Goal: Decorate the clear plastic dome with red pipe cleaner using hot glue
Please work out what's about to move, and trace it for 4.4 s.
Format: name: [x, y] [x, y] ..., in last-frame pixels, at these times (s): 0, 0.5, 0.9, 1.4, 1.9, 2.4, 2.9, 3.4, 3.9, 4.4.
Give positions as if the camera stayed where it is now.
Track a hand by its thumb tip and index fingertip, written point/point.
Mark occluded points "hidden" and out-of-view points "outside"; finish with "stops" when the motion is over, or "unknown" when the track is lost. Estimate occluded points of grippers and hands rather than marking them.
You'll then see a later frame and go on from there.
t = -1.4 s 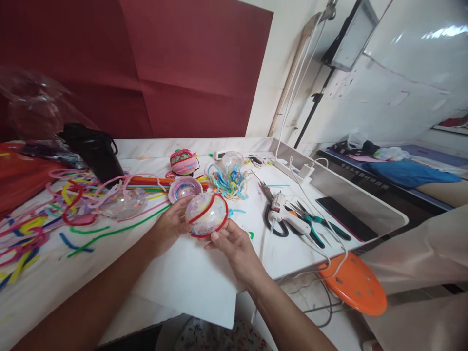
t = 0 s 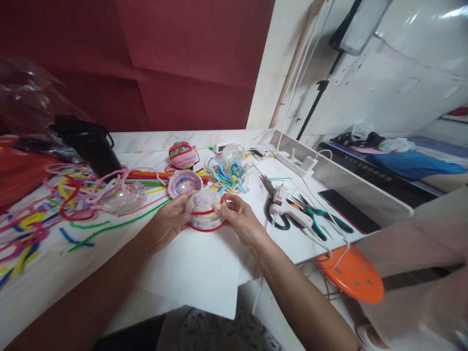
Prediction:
left hand: [195, 213]/[198, 192] [191, 210]/[196, 192] [190, 210]/[194, 195] [190, 213]/[196, 196] [190, 213]/[197, 196] [191, 214]/[199, 197] [191, 213]/[198, 196] [185, 207]/[190, 193] stops
right hand: [210, 205]/[219, 197] [215, 200]/[219, 197] [216, 198]/[222, 199] [212, 202]/[220, 202] [209, 204]/[218, 200] [211, 204]/[218, 201] [211, 204]/[219, 200] [223, 189]/[218, 193] [217, 194]/[220, 199] [217, 203]/[216, 203]

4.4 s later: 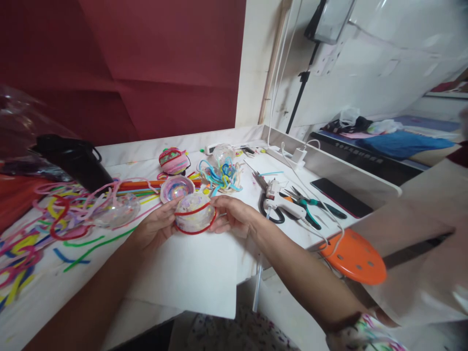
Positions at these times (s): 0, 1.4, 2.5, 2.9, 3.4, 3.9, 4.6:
clear plastic dome with red pipe cleaner: [195, 214] [196, 214] [194, 224] [194, 225] [192, 225] [189, 209] [184, 202]
left hand: [179, 215]/[184, 197] [184, 214]/[184, 198] [183, 219]/[188, 203] [184, 218]/[188, 203] [184, 217]/[185, 204] [172, 209]/[170, 191] [162, 206]/[164, 187]
right hand: [209, 206]/[208, 205] [204, 208]/[203, 201] [193, 211]/[188, 213] [193, 214]/[186, 216] [191, 213]/[182, 215] [203, 205]/[198, 202] [194, 199]/[190, 198]

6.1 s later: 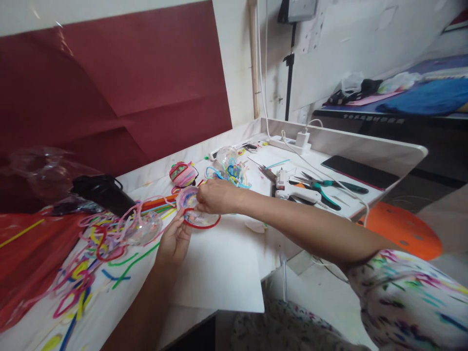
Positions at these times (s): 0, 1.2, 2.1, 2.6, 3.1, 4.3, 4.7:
clear plastic dome with red pipe cleaner: [200, 214] [198, 213] [197, 211] [197, 211] [197, 211] [189, 208] [187, 205]
left hand: [183, 218]/[180, 202] [184, 217]/[176, 202] [180, 218]/[175, 203] [180, 219]/[175, 205] [180, 219]/[176, 205] [175, 217]/[169, 201] [172, 215]/[167, 198]
right hand: [198, 207]/[204, 205] [204, 208]/[207, 208] [208, 206]/[202, 209] [213, 206]/[204, 207] [214, 205]/[203, 209] [199, 208]/[196, 208] [194, 202]/[202, 200]

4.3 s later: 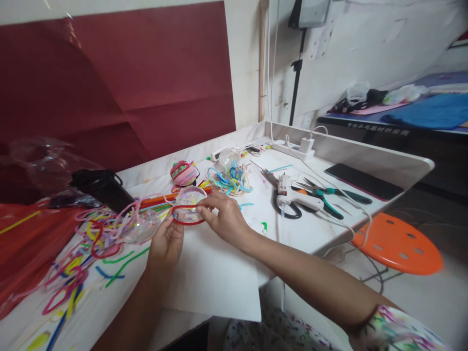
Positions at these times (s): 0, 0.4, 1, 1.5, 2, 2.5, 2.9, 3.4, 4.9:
clear plastic dome with red pipe cleaner: [189, 209] [187, 205] [185, 204] [186, 206] [191, 206] [194, 207] [196, 203] [198, 198] [213, 213]
left hand: [174, 217]/[169, 199] [171, 214]/[166, 197] [167, 214]/[161, 195] [170, 215]/[165, 196] [175, 215]/[169, 198] [178, 215]/[170, 197] [168, 210]/[182, 200] [188, 212]/[192, 191] [216, 213]/[215, 199]
right hand: [199, 208]/[196, 209] [195, 203]/[203, 201] [192, 204]/[203, 201] [193, 206]/[203, 205] [195, 207]/[208, 200] [200, 205]/[207, 199] [204, 202]/[208, 196] [206, 199]/[215, 193] [214, 206]/[217, 196]

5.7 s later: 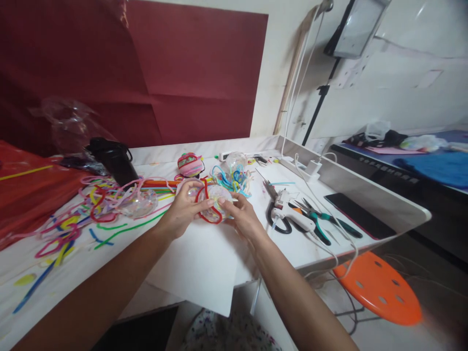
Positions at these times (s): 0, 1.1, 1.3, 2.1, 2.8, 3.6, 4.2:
white hot glue gun: [292, 214] [292, 214] [292, 214] [292, 214] [292, 214] [290, 208] [307, 220]
left hand: [217, 202]/[203, 186] [217, 203]/[201, 190] [219, 204]/[204, 189] [223, 217]/[215, 196] [217, 212]/[209, 195] [216, 217]/[205, 193] [219, 220]/[207, 196]
right hand: [218, 197]/[224, 194] [212, 209]/[221, 194] [212, 209]/[220, 196] [217, 204]/[225, 196] [298, 220]/[288, 218] [295, 216]/[287, 205] [303, 236]/[309, 257]

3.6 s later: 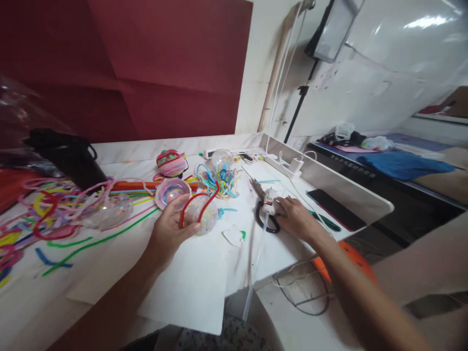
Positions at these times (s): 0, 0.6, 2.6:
white hot glue gun: [277, 207] [296, 222] [263, 255]
left hand: [203, 224]/[190, 197] [207, 227]/[192, 201] [209, 234]/[191, 198]
right hand: [282, 215]/[274, 203] [295, 239]/[301, 260] [261, 272]/[253, 264]

